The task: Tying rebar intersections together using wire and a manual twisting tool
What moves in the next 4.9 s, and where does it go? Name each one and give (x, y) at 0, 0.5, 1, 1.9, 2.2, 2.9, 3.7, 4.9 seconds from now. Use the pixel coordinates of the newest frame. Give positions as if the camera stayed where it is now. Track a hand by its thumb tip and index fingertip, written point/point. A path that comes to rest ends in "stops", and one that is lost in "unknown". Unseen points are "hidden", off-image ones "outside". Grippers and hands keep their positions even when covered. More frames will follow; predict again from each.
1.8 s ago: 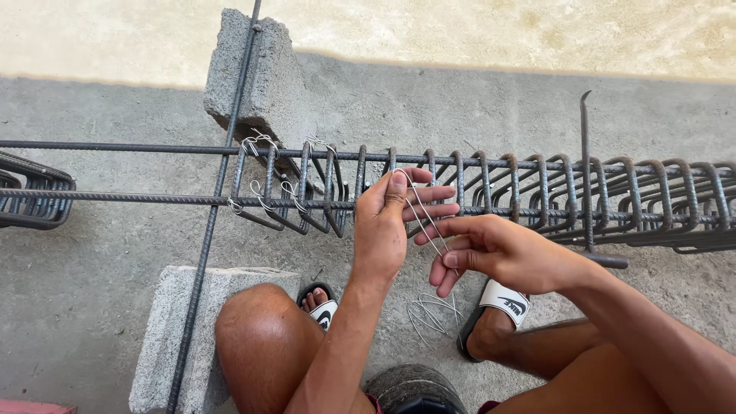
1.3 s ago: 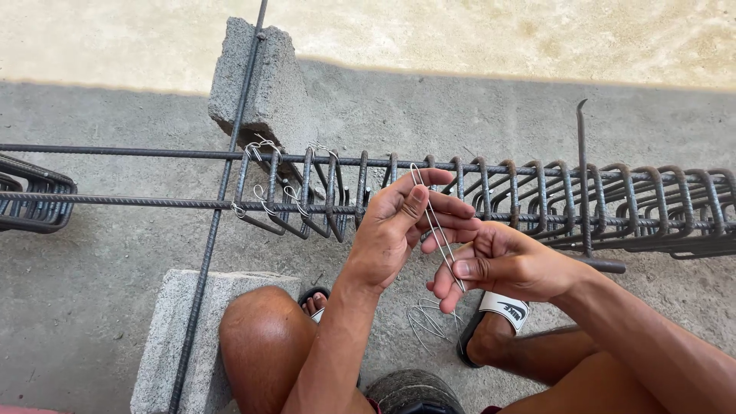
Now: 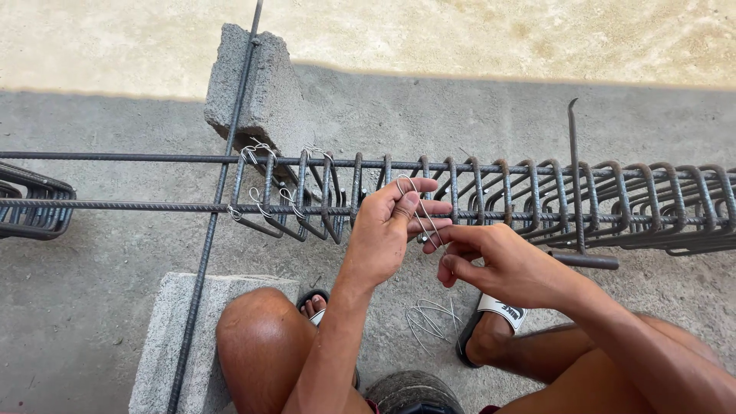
folded silver tie wire: (421, 215) (411, 217) (406, 205) (399, 239) (399, 237) (408, 244) (400, 260) (405, 201)
left hand: (409, 193)/(432, 183) (397, 191)/(423, 181) (396, 179)/(420, 173) (389, 212)/(408, 200) (379, 212)/(403, 213) (389, 232)/(408, 233) (379, 267)/(393, 257) (367, 146)/(395, 169)
right hand: (450, 259)/(440, 272) (419, 273)/(431, 268) (430, 263)/(439, 265) (433, 300)/(425, 306) (434, 302)/(422, 306) (431, 300)/(441, 305) (430, 321)/(450, 320) (424, 228)/(415, 243)

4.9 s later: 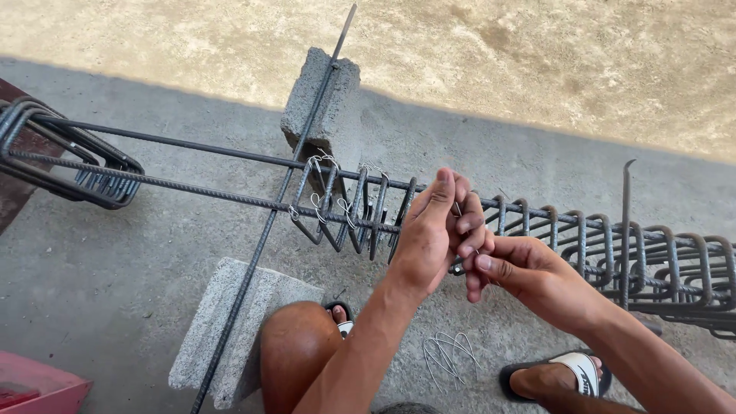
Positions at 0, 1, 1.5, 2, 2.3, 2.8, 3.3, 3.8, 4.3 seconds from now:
folded silver tie wire: (466, 228) (448, 242) (452, 248) (442, 238) (436, 242) (423, 247) (427, 248) (436, 244) (436, 248)
left hand: (439, 170)/(462, 195) (420, 197)/(441, 216) (426, 192)/(446, 217) (408, 187)/(427, 209) (393, 191)/(413, 210) (374, 198)/(394, 217) (383, 203)/(403, 226) (396, 190)/(414, 204) (395, 192)/(408, 218)
right hand: (480, 258)/(468, 271) (455, 264)/(455, 284) (448, 276)/(460, 282) (448, 266)/(453, 278) (457, 269)/(454, 287) (442, 263)/(447, 288) (443, 260)/(450, 286) (458, 272)/(445, 295) (467, 280)/(457, 293)

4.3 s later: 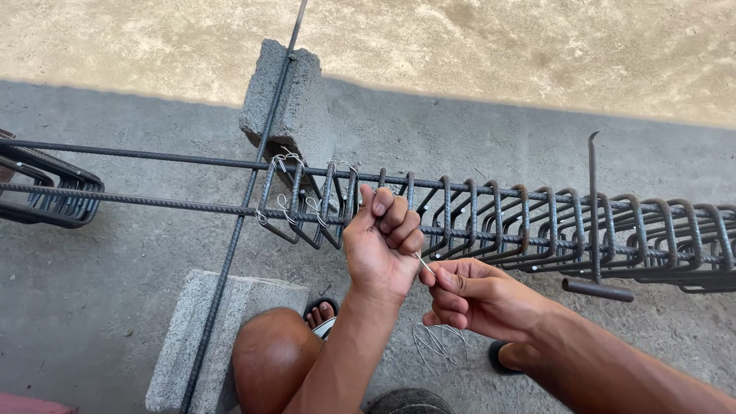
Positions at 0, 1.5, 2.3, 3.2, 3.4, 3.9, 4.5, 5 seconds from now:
folded silver tie wire: (406, 241) (424, 223) (429, 231) (362, 225) (362, 226) (357, 225) stops
left hand: (360, 187)/(375, 214) (388, 186)/(427, 185) (398, 180)/(411, 180) (331, 206)/(334, 225) (336, 206)/(343, 214) (328, 203)/(337, 212) (328, 204)/(337, 215) (336, 211)/(334, 220)
right hand: (440, 271)/(430, 285) (457, 262)/(444, 275) (460, 270)/(441, 280) (380, 258)/(369, 262) (381, 253)/(370, 257) (374, 247)/(363, 251) (367, 245)/(358, 245) (359, 243)/(352, 239)

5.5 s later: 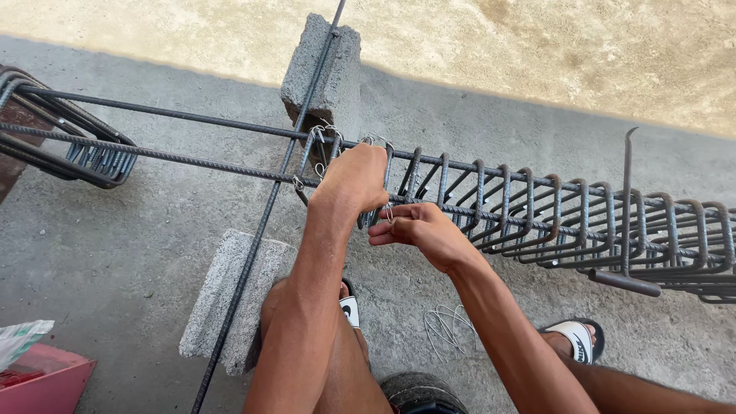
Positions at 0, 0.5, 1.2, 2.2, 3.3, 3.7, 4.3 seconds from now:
folded silver tie wire: (388, 209) (389, 203) (385, 198) hidden (390, 193) (384, 188) (381, 187)
left hand: (373, 193)/(371, 186) (363, 191)/(365, 202) (382, 185)/(372, 202) (398, 194)/(373, 199) (378, 202)/(384, 199) (377, 196)/(379, 194) (373, 188)/(377, 186)
right hand: (397, 230)/(378, 218) (393, 212)/(392, 191) (386, 207)/(385, 197) (390, 195)/(387, 199) (387, 199)/(388, 191) (387, 197)/(392, 198) (377, 192)/(391, 204)

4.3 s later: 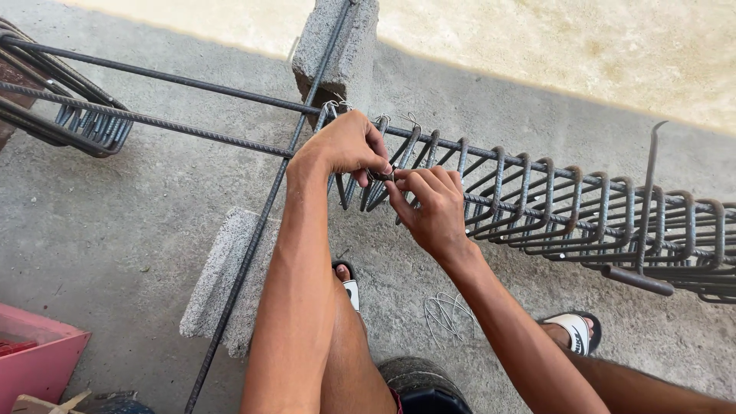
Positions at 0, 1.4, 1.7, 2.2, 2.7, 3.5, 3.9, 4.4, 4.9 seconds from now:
folded silver tie wire: (391, 174) (401, 178) stops
T-handled steel twisting hook: (644, 214) (644, 214) (644, 214) (644, 214) (644, 214) (644, 214) (648, 217) (664, 227) (701, 199)
left hand: (383, 175)/(387, 173) (388, 180)/(388, 178) (389, 180)/(388, 179) (390, 182)/(389, 181) (388, 178)/(389, 181) (390, 189)/(392, 181) (394, 186)/(394, 183) stops
right hand: (387, 179)/(401, 192) (408, 177)/(414, 115) (387, 193)/(419, 112) (386, 193)/(413, 118) (385, 196)/(407, 117) (621, 233)/(662, 225) (610, 283)/(623, 254) (681, 282)/(678, 223) (670, 278)/(711, 221)

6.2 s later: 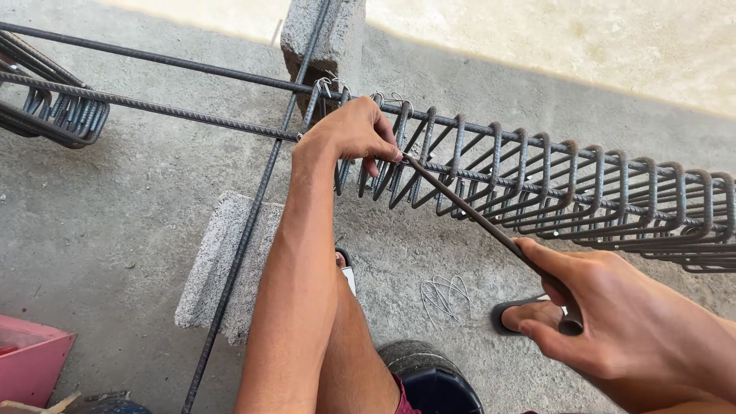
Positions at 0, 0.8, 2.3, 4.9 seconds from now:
T-handled steel twisting hook: (497, 233) (511, 210) (500, 219) hidden
left hand: (399, 165)/(394, 160) (407, 160)/(399, 158) (406, 152)/(394, 154) (395, 139)/(393, 148)
right hand: (515, 319)/(519, 280) (572, 186)/(498, 210) (553, 235)/(533, 238) unknown

